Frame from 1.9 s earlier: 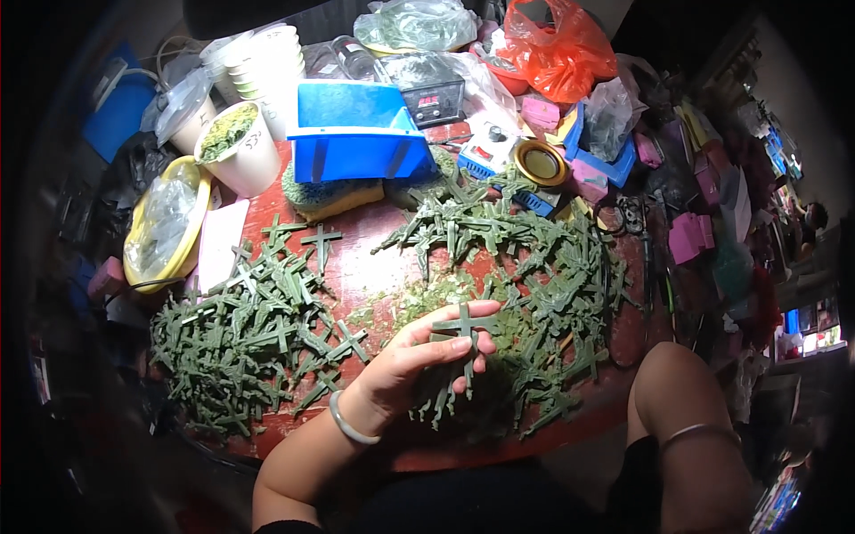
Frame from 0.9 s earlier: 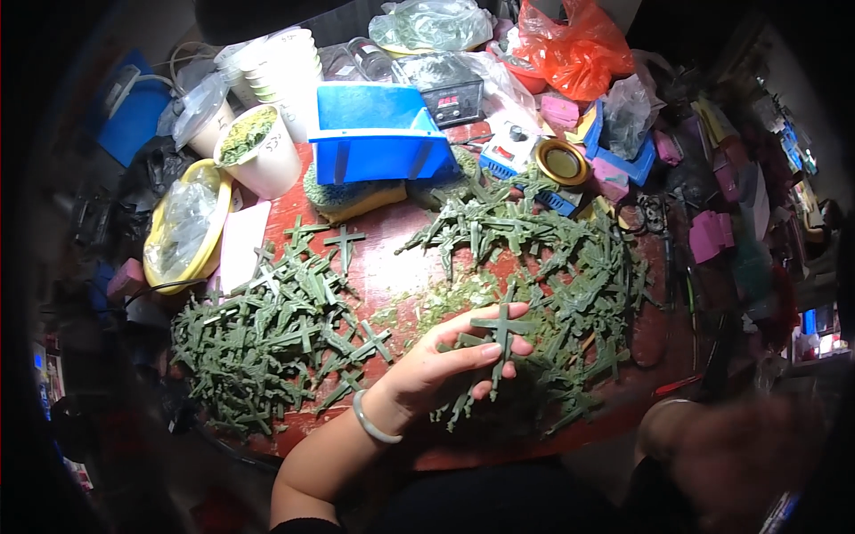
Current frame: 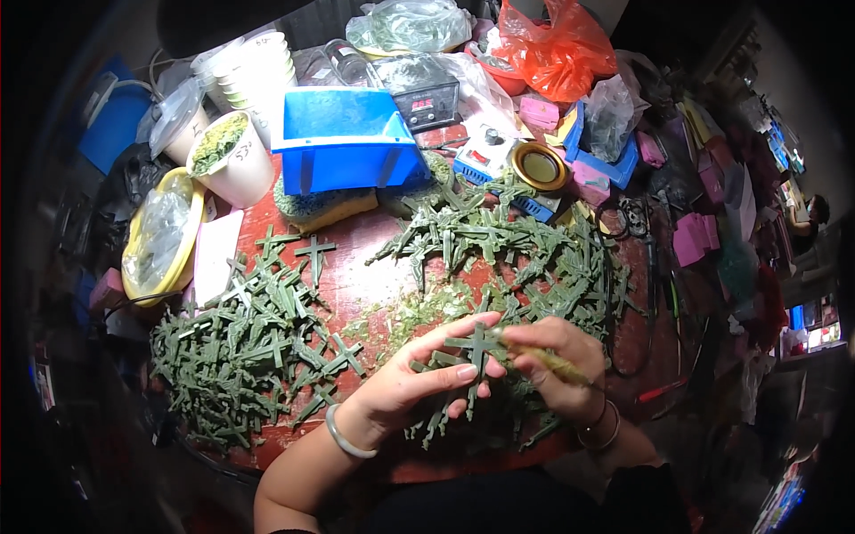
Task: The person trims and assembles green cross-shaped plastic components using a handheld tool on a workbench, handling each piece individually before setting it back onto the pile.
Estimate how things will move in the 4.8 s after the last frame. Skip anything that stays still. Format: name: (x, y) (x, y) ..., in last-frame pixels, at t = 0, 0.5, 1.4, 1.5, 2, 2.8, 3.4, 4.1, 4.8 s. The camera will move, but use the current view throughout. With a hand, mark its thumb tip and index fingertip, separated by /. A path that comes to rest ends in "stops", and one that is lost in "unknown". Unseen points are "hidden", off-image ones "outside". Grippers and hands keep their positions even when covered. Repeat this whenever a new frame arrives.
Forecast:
craft knife with yellow wrapped handle: (545, 360) (550, 362) (555, 352) (555, 356) (552, 360) (554, 378) (558, 368) (564, 352) (556, 374)
right hand: (517, 367)/(508, 338) (522, 357)/(522, 333) (533, 359)/(531, 342) (534, 355)/(533, 338) (526, 360)/(528, 335) (519, 373)/(524, 349) (520, 359)/(526, 336) (527, 348)/(531, 325) (517, 385)/(513, 358)

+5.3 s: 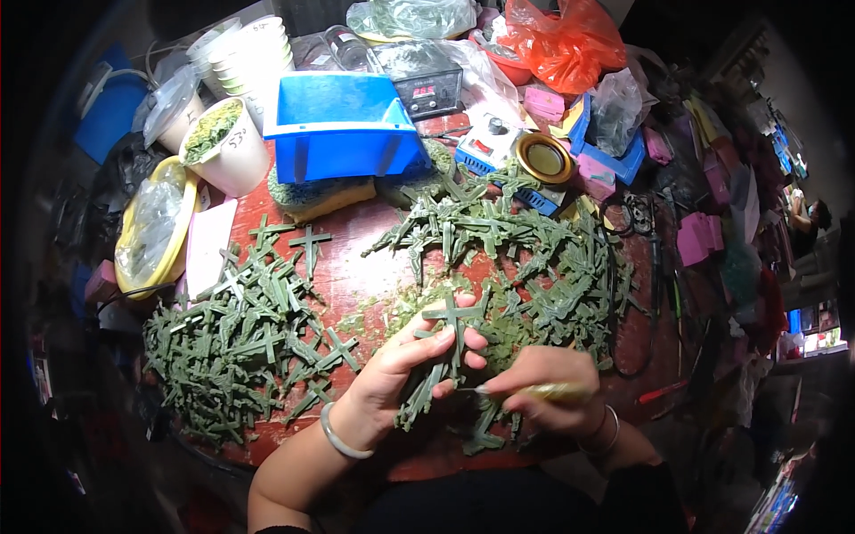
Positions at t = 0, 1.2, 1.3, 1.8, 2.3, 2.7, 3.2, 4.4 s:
craft knife with yellow wrapped handle: (537, 391) (524, 330) (529, 331) (521, 368) (583, 348) (572, 355) (569, 351) (577, 356)
bunch of green plastic crosses: (442, 350) (435, 363) (434, 361) (451, 376) (454, 370) (447, 381) (453, 380) (455, 379)
left hand: (446, 329)/(464, 299) (458, 338)/(460, 337) (456, 335)/(459, 333) (478, 364)/(475, 349) (473, 362)/(479, 326) (465, 376)/(486, 323) (477, 387)/(493, 331) (480, 395)/(500, 346)
right hand: (510, 395)/(500, 374) (511, 328)/(517, 313) (517, 328)/(521, 315) (504, 385)/(501, 385) (545, 356)/(547, 313) (524, 359)/(528, 338) (527, 361)/(527, 340) (530, 362)/(533, 344)

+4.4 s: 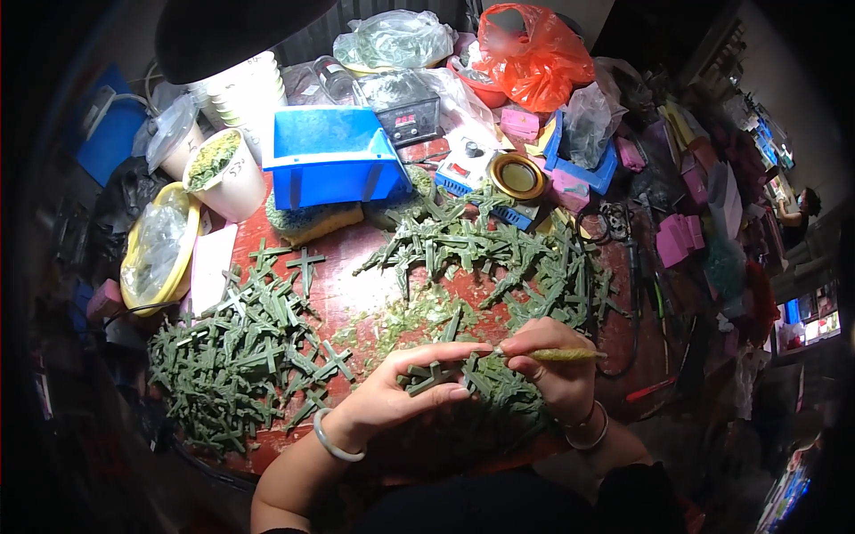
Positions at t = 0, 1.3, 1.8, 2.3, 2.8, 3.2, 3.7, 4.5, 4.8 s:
craft knife with yellow wrapped handle: (552, 355) (535, 366) (539, 391) (525, 426) (527, 402) (513, 411) (524, 397) (532, 384) (529, 393)
left hand: (463, 396)/(480, 350) (463, 378)/(463, 350) (461, 381)/(474, 342) (464, 379)/(474, 349) (458, 382)/(473, 348) (458, 375)/(472, 341) (457, 376)/(469, 347) stops
right hand: (508, 363)/(509, 347) (492, 368)/(490, 345) (504, 387)/(496, 352) (480, 429)/(470, 401) (482, 410)/(471, 385) (476, 409)/(468, 382) (477, 400)/(475, 380) (486, 391)/(486, 375) (481, 398)/(479, 381)

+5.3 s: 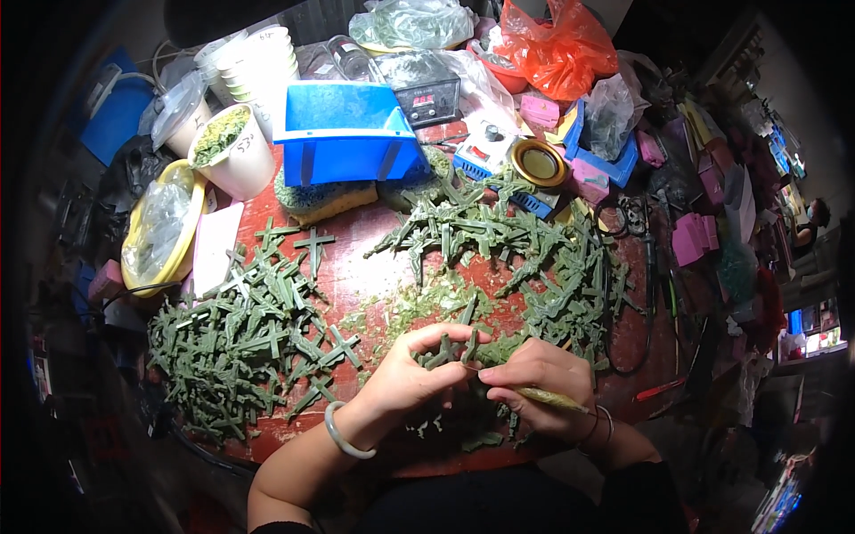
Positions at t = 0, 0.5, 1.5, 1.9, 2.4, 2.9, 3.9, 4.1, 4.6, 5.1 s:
craft knife with yellow wrapped handle: (537, 394) (539, 392) (557, 375) (551, 376) (562, 363) (562, 364) (563, 383) (566, 363) (545, 383) (560, 363)
right hand: (490, 394)/(489, 375) (489, 394)/(488, 375) (516, 365)/(520, 345) (509, 366)/(514, 351) (519, 363)/(521, 346) (520, 377)/(516, 357) (516, 384)/(512, 368) (526, 366)/(522, 346) (504, 373)/(500, 356) (520, 361)/(518, 341)

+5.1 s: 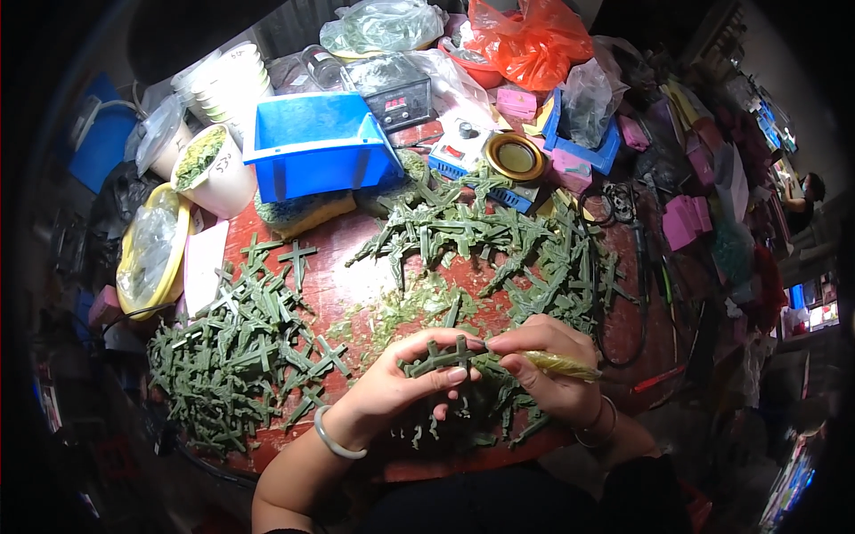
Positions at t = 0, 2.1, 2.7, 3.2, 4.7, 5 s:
craft knife with yellow wrapped handle: (545, 362) (531, 382) (598, 304) (553, 405) (541, 362) (525, 382)
bunch of green plastic crosses: (441, 371) (435, 369) (429, 359) (424, 368) (442, 375) (443, 379)
left hand: (463, 375)/(475, 344) (456, 367)/(469, 332) (443, 352)/(453, 314) (432, 359)/(458, 320) (449, 357)/(480, 353) (458, 362)/(481, 339)
right hand: (503, 362)/(500, 342) (490, 384)/(490, 360) (568, 293)/(549, 291) (517, 383)/(505, 344) (493, 349)/(498, 336) (485, 363)/(487, 345)

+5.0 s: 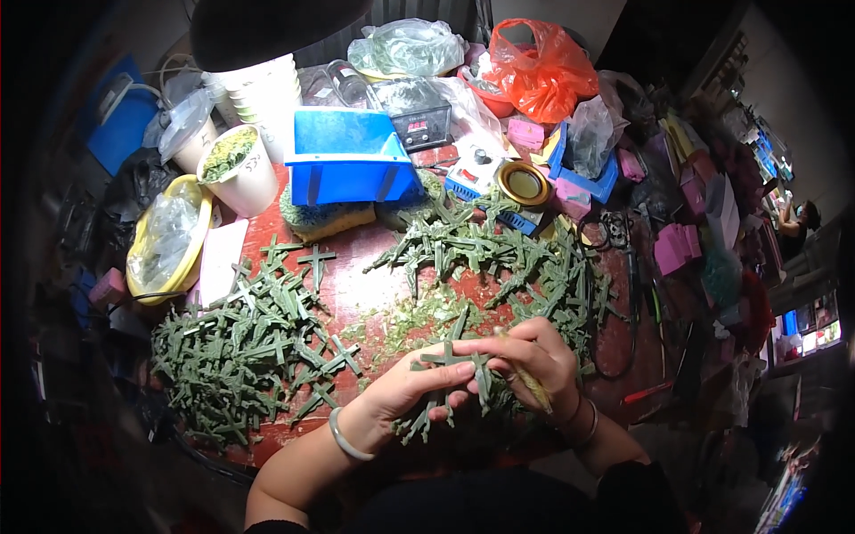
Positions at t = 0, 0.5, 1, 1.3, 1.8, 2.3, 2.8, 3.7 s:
craft knife with yellow wrapped handle: (528, 382) (537, 388) (540, 379) (542, 385) (548, 380) (556, 376) (546, 362) (553, 369)
bunch of green plastic crosses: (452, 379) (435, 373) (435, 375) (439, 377) (443, 379) (446, 381) (447, 367) (455, 369)
left hand: (468, 363)/(486, 345) (446, 354)/(467, 336) (445, 363)/(470, 338) (451, 366)/(474, 341) (455, 372)/(478, 344) (461, 375)/(483, 348) (475, 374)/(472, 333) (476, 379)/(486, 343)
right hand: (491, 364)/(494, 348) (505, 358)/(510, 335) (501, 365)/(505, 342) (506, 365)/(509, 339) (513, 379)/(512, 354) (518, 371)/(514, 347) (517, 350)/(509, 335) (515, 366)/(527, 343)

